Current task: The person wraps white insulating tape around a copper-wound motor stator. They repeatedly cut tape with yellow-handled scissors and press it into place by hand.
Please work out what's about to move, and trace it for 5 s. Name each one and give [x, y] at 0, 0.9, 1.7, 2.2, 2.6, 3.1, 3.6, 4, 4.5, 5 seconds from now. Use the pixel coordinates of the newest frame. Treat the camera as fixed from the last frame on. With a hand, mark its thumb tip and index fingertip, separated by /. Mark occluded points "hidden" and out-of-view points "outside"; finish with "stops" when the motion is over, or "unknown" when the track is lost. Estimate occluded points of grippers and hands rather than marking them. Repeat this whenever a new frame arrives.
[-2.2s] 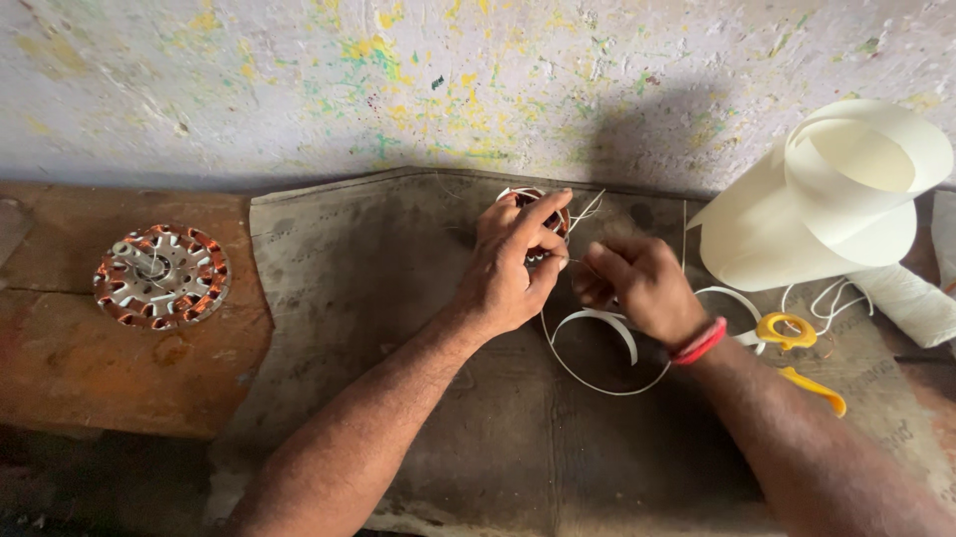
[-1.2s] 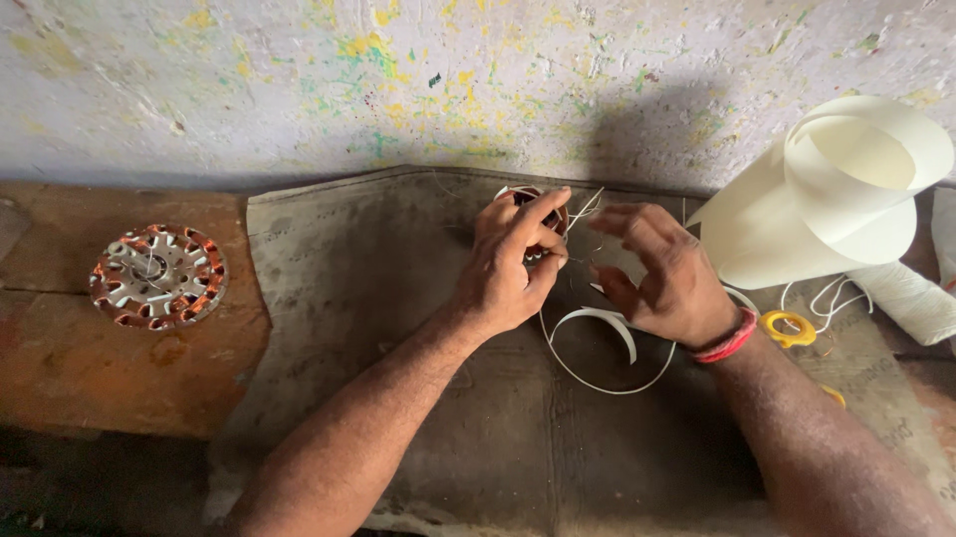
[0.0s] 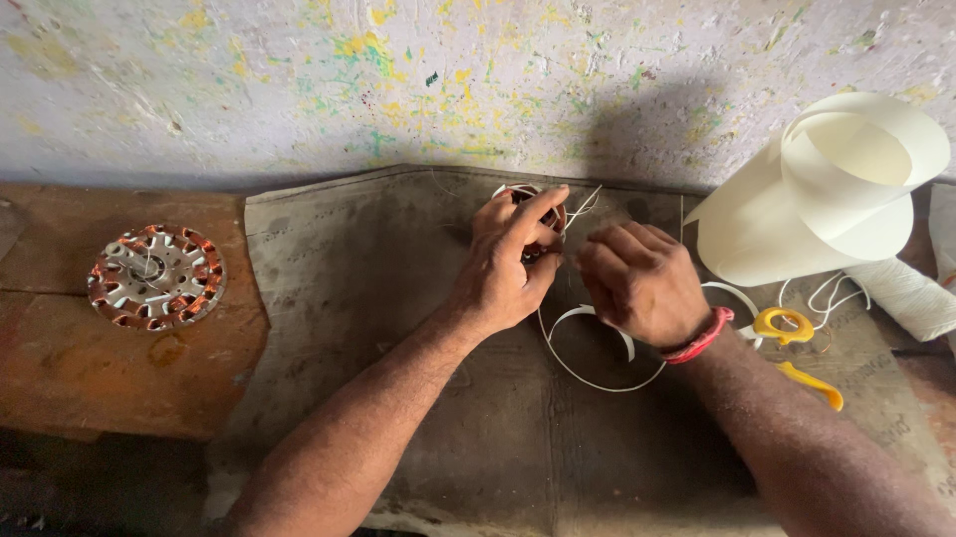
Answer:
right hand: [586, 267]/[584, 255] [580, 265]/[594, 267] [592, 278]/[580, 258] [592, 277]/[602, 233] [589, 258]/[590, 250] [584, 251]/[593, 243] [587, 241]/[590, 231] [582, 266]/[587, 234] [586, 249]/[596, 239] [593, 244]/[600, 237]

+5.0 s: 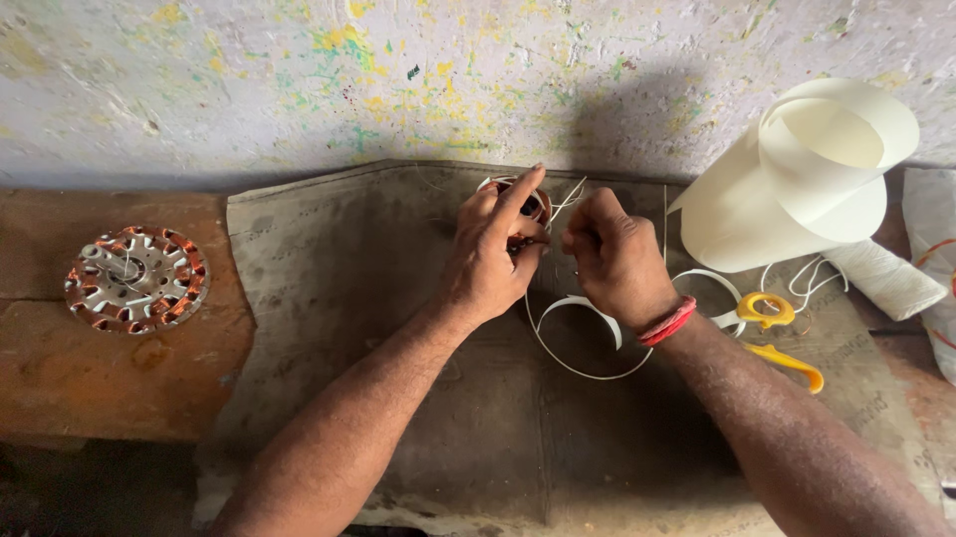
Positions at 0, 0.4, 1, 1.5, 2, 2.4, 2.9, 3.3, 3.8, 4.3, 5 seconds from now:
yellow-handled scissors: [732, 321] [732, 321] [704, 333] [688, 373] [721, 388] [667, 458] [615, 398] [619, 401] [654, 386] [738, 354] [737, 345]
left hand: [543, 245]/[540, 170] [548, 252]/[552, 183] [555, 248]/[557, 234] [551, 246]/[549, 249] [556, 249]/[553, 244] [556, 249]/[553, 243] [552, 246]/[550, 241] [550, 246]/[550, 242] [552, 254]/[557, 228] [543, 250]/[540, 248] [533, 247]/[537, 239]
right hand: [575, 234]/[581, 226] [633, 256]/[643, 220] [735, 371]/[733, 297] [689, 433]/[714, 403] [853, 414]/[758, 396] [707, 515]/[657, 447] [641, 442]/[610, 383] [634, 453]/[615, 383] [658, 428]/[654, 368] [734, 404]/[746, 369] [558, 247]/[554, 237]

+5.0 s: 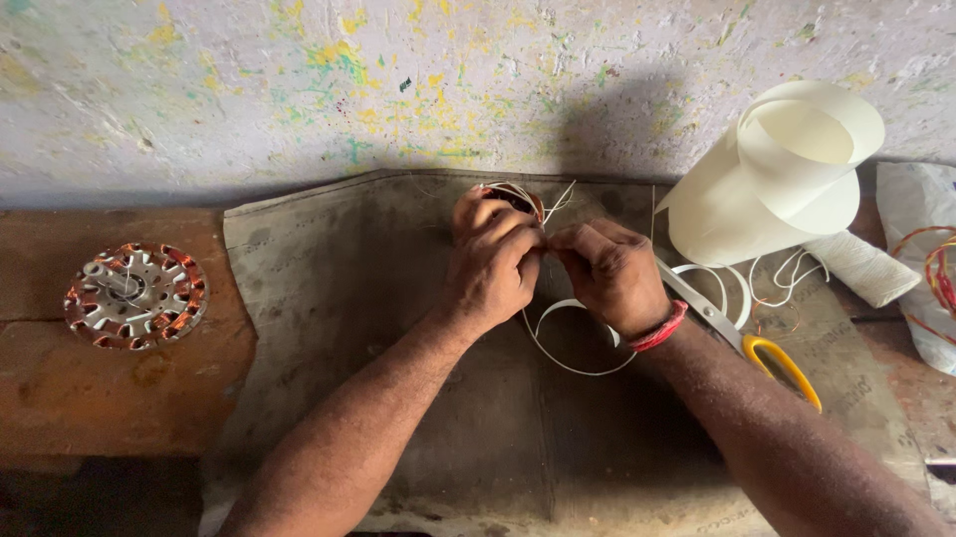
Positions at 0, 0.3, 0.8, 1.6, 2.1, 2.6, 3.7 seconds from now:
long thin white insulating sleeve: [596, 373] [596, 373] [596, 373] [596, 373] [649, 323] [628, 381] [634, 431]
left hand: [532, 251]/[537, 243] [534, 250]/[539, 244] [532, 249]/[537, 244] [521, 223]/[517, 216] [518, 226]/[512, 221] [516, 228]/[512, 224] [482, 243]/[509, 248]
right hand: [558, 250]/[554, 241] [568, 241]/[573, 236] [565, 232]/[582, 227] [518, 313]/[535, 299] [536, 303]/[554, 287] [569, 269]/[579, 242] [734, 310]/[747, 302]

